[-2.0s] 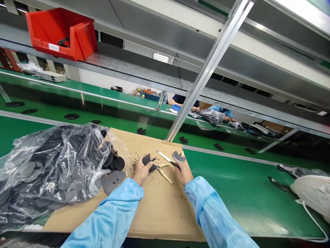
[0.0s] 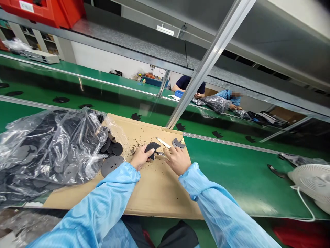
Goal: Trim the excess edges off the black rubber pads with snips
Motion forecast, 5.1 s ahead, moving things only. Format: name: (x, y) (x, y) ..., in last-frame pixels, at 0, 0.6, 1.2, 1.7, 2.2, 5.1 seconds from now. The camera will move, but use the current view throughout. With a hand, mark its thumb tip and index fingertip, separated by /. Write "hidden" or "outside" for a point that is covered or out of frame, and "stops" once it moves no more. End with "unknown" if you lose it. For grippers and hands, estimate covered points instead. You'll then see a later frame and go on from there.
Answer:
cream-handled snips: (163, 155) (170, 162) (168, 156) (163, 152) hidden (157, 152)
curved black rubber pad: (152, 149) (156, 153) (149, 146) (147, 146) (149, 147) (71, 22)
left hand: (156, 149)/(154, 149) (159, 155)/(159, 152) (153, 147)/(153, 144) (149, 145)/(149, 143) (152, 146)/(152, 144) (143, 141)/(145, 150)
right hand: (166, 158)/(164, 150) (174, 167)/(169, 165) (174, 162)/(171, 157) (163, 158)/(165, 150) (153, 152)/(153, 147) (37, 2)/(44, 11)

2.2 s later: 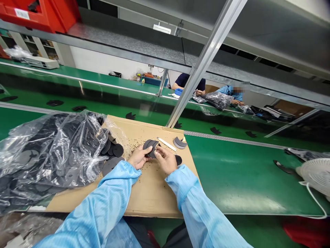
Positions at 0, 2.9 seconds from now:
curved black rubber pad: (151, 147) (66, 26)
left hand: (153, 146)/(152, 144) (143, 142)/(146, 150)
right hand: (153, 152)/(154, 148) (31, 9)/(38, 17)

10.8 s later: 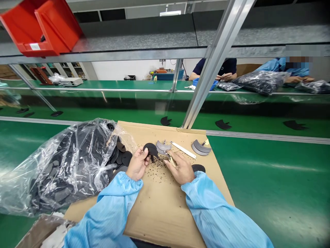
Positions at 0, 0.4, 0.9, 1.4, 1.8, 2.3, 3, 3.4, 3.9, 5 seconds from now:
cream-handled snips: (168, 159) (160, 164) (157, 165) (159, 166) (161, 169) (167, 173) stops
round black rubber disc: (199, 169) (199, 169) (199, 169) (199, 169) (199, 169) (195, 172) (171, 158) (166, 158) (163, 162) (160, 162)
curved black rubber pad: (151, 150) (145, 156) (146, 160) (145, 156) (148, 148) (151, 149) (150, 151) (155, 158) (155, 160) (158, 160)
left hand: (150, 149)/(146, 148) (150, 150)/(151, 150) (154, 151)/(154, 151) (150, 148)/(150, 149) (147, 148)/(144, 149) (150, 150)/(148, 151) (151, 150)/(150, 150) (160, 158)/(161, 152) (162, 162)/(162, 157) (161, 159)/(163, 158)
right hand: (166, 160)/(166, 151) (159, 168)/(157, 158) (158, 171)/(156, 160) (160, 169)/(158, 160) (159, 170)/(160, 160) (195, 172)/(189, 166) (171, 156)/(176, 153) (167, 158)/(170, 157) (164, 161)/(167, 164) (164, 167)/(157, 163)

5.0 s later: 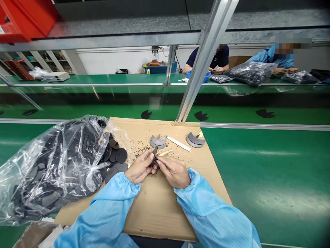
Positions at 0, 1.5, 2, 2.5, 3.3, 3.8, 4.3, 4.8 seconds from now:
cream-handled snips: (164, 154) (164, 154) (164, 154) (164, 154) (157, 159) (158, 154) (159, 152) (154, 157)
round black rubber disc: (155, 156) (159, 152) (128, 117) (103, 112) stops
curved black rubber pad: (154, 154) (154, 159) (126, 118) (100, 112) stops
curved black rubber pad: (146, 115) (146, 115) (146, 115) (141, 113) (141, 147) (142, 150) stops
left hand: (155, 154)/(157, 152) (151, 157)/(154, 154) (127, 115)/(126, 114) (144, 114)/(138, 111) (142, 145)/(142, 144) (145, 146)/(144, 145) (146, 146)/(141, 142) (143, 142)/(143, 143)
right hand: (158, 162)/(152, 158) (162, 155)/(164, 146) (160, 156)/(158, 156) (160, 157)/(157, 157) (159, 160)/(157, 150) (159, 159)/(158, 147) (161, 156)/(160, 147) (155, 161)/(154, 152)

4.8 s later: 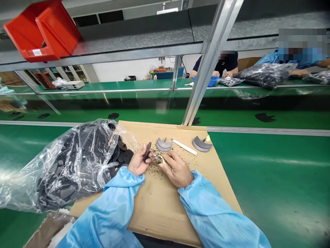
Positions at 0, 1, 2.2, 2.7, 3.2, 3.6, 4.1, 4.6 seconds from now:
cream-handled snips: (160, 159) (156, 163) (163, 167) stops
curved black rubber pad: (147, 152) (148, 158) hidden (153, 150) (153, 154) (153, 157) (156, 157) (157, 156)
round black rubber disc: hidden hidden hidden (164, 151) (162, 156) (162, 158) (157, 158) (159, 158)
right hand: (161, 163)/(159, 155) (157, 167)/(157, 161) (124, 154)/(122, 154) (166, 149)/(169, 146) (161, 155)/(164, 161) (162, 158)/(171, 168) (160, 160)/(155, 157) (162, 160)/(156, 158)

